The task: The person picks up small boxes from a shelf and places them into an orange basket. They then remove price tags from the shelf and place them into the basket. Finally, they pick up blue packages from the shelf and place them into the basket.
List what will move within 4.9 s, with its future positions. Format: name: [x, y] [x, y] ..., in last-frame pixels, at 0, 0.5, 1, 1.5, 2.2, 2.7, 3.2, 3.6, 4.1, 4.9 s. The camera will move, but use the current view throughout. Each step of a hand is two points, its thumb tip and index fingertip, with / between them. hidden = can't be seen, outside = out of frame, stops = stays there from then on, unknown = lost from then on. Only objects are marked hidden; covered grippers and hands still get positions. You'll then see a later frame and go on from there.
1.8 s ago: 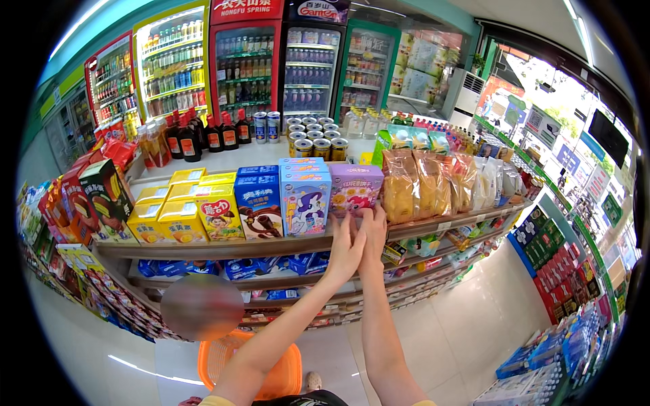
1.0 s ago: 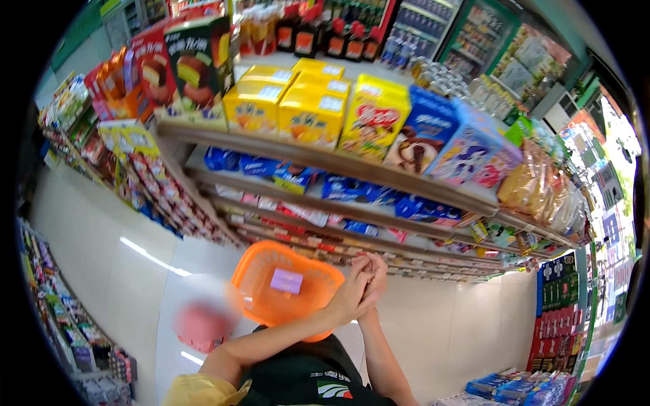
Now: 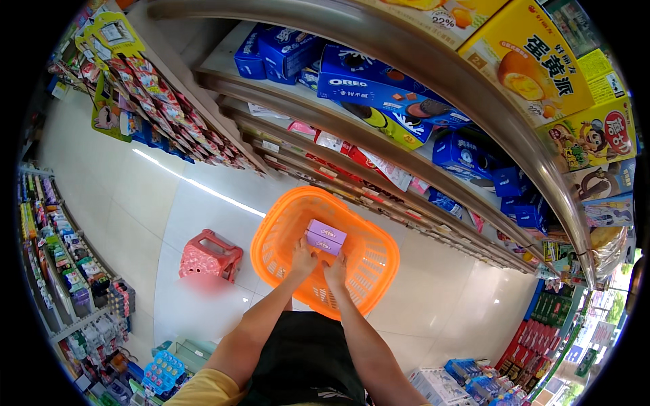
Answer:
purple pony biscuit box: [323, 244] [326, 257] [356, 253] [441, 261] [602, 281] [612, 242] [607, 233] [608, 227] stops
left hand: [312, 253]/[304, 234] [314, 263]/[314, 241] [336, 248]/[341, 222] [403, 248]/[408, 221] [566, 286]/[596, 259] [575, 254]/[606, 223] [569, 249]/[594, 216] [567, 253]/[592, 218] [569, 258]/[587, 223] [571, 262]/[588, 235]
right hand: [322, 261]/[340, 247] [326, 271]/[340, 254] [371, 251]/[379, 244] [432, 267]/[458, 250] [579, 278]/[586, 277] [594, 242]/[600, 243] [586, 229]/[599, 235] [583, 225]/[598, 235] stops

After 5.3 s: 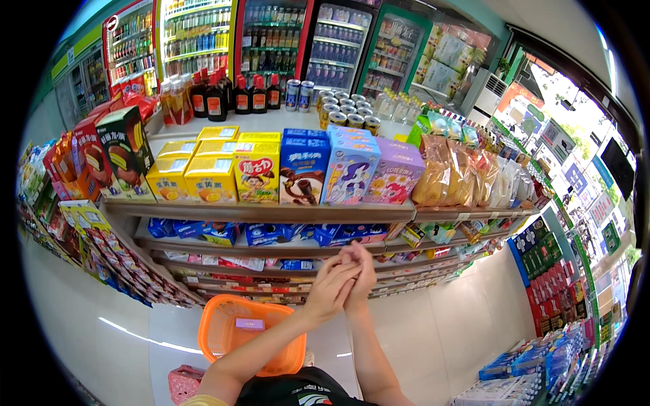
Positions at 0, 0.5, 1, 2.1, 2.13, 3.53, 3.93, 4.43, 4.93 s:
purple pony biscuit box: [250, 324] [250, 324] [249, 325] [252, 320] [251, 318] [408, 200] [407, 190] [404, 183] [402, 179]
left hand: [353, 279]/[358, 267] [271, 336]/[269, 334] [259, 339]/[252, 328] [244, 324]/[239, 312] [244, 321]/[240, 310] [387, 246]/[379, 208] [391, 239]/[385, 206] [393, 235]/[389, 204] [395, 232]/[391, 206]
right hand: [350, 260]/[353, 246] [276, 337]/[270, 328] [263, 341]/[258, 332] [262, 323]/[269, 306] [264, 322]/[273, 305] [407, 216]/[423, 202] [407, 204]/[425, 189] [403, 198]/[421, 183] [403, 193]/[420, 177]

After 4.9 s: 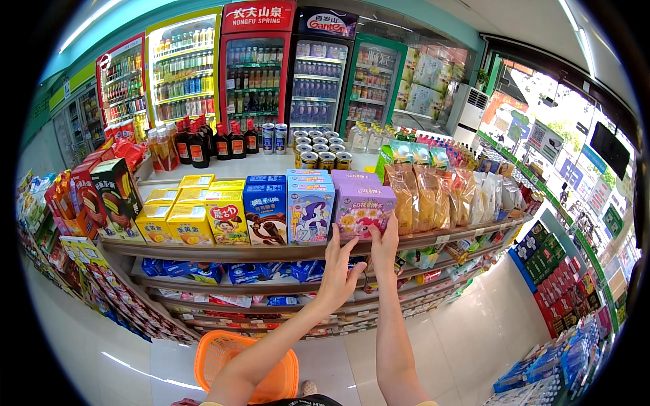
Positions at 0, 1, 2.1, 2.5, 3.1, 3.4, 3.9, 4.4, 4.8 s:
yellow egg-yolk pie box: [196, 181] [196, 181] [196, 181] [196, 181] [196, 181] [196, 181] [197, 179] [205, 175] [174, 163]
left hand: [364, 264]/[357, 238] [361, 267]/[356, 247] [363, 273]/[357, 252] [362, 279]/[358, 255] [325, 285]/[325, 281] [217, 247]/[218, 251] [193, 188]/[191, 177] [202, 184]/[203, 175] [169, 175]/[164, 153]
right hand: [373, 225]/[389, 207] [368, 228]/[386, 207] [381, 223]/[387, 210] [373, 232]/[387, 218] [346, 241]/[347, 235] [212, 234]/[214, 231] [189, 183]/[210, 172] [199, 174]/[220, 172] [178, 169]/[189, 148]

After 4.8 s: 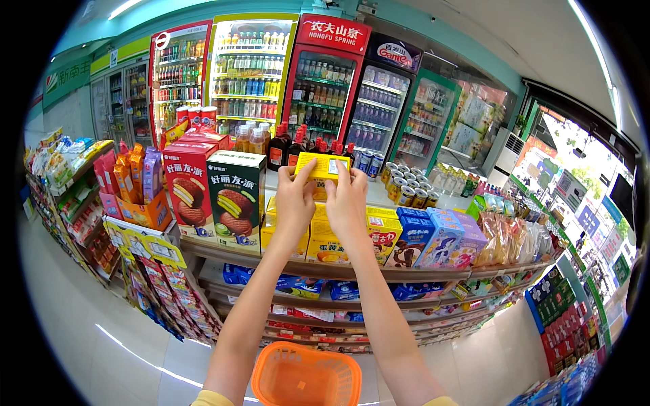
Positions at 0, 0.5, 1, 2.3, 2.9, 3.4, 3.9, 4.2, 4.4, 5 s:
yellow egg-yolk pie box: [321, 176] [312, 212] stops
left hand: [309, 186]/[310, 162] [295, 230]/[281, 207] [294, 230]/[282, 210] [310, 270]/[307, 246] [339, 404]/[336, 403] [276, 343]/[278, 340] [164, 240]/[162, 226] [165, 238]/[163, 223] [166, 238]/[164, 224] [149, 251]/[152, 236]
right hand: [327, 184]/[339, 165] [325, 233]/[352, 204] [322, 238]/[347, 212] [324, 268]/[332, 244] outside [278, 349]/[280, 349] [169, 235]/[179, 231] [168, 226]/[182, 229] [169, 225]/[181, 231] [182, 231]/[188, 232]

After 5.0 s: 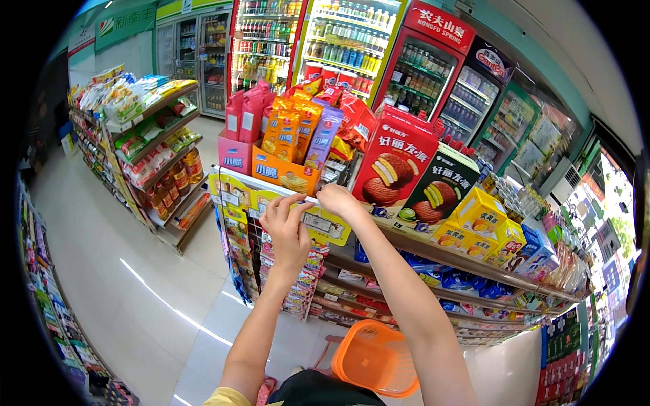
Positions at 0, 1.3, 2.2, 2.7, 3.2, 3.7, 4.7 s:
stack of price tags: [321, 189] [420, 304] [477, 320] [463, 319] [454, 322] [459, 325] [393, 296]
left hand: [297, 224]/[309, 207] [416, 312]/[414, 291] [471, 325]/[465, 307] [457, 323]/[450, 305] [450, 325]/[442, 305] [456, 327]/[450, 309] [394, 292]/[382, 279]
right hand: [319, 201]/[321, 201] [423, 314]/[429, 299] [481, 323]/[487, 311] [468, 322]/[473, 311] [460, 324]/[466, 316] [468, 324]/[473, 321] [409, 286]/[409, 280]

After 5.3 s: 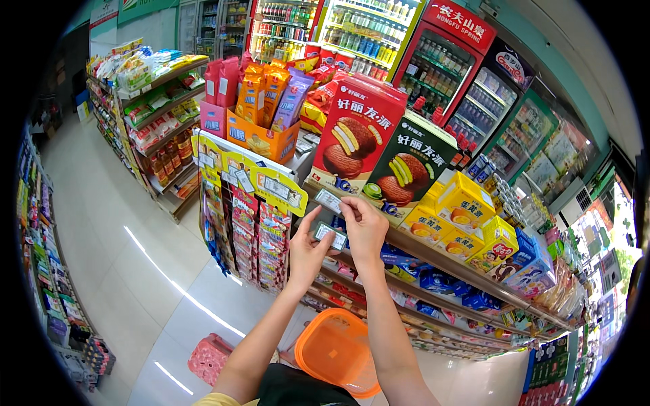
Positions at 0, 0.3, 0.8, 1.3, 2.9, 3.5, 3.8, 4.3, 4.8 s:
stack of price tags: [330, 236] [332, 233] [328, 226] [328, 228] [424, 325] [427, 331] [429, 329] [409, 320] [368, 283]
single white price tag: hidden hidden hidden hidden hidden hidden [430, 326] [411, 317] [382, 272]
left hand: [334, 234]/[321, 207] [334, 231]/[321, 203] [332, 230]/[321, 202] [333, 232]/[324, 207] [423, 333]/[424, 310] [426, 336]/[428, 317] [428, 333]/[429, 314] [411, 321]/[409, 306] [370, 280]/[368, 269]
right hand: [343, 206]/[345, 201] [343, 199]/[344, 196] [339, 204]/[337, 196] [339, 208]/[336, 196] [427, 337]/[443, 326] [428, 343]/[446, 331] [432, 337]/[447, 332] [424, 321]/[428, 315] [395, 274]/[397, 268]

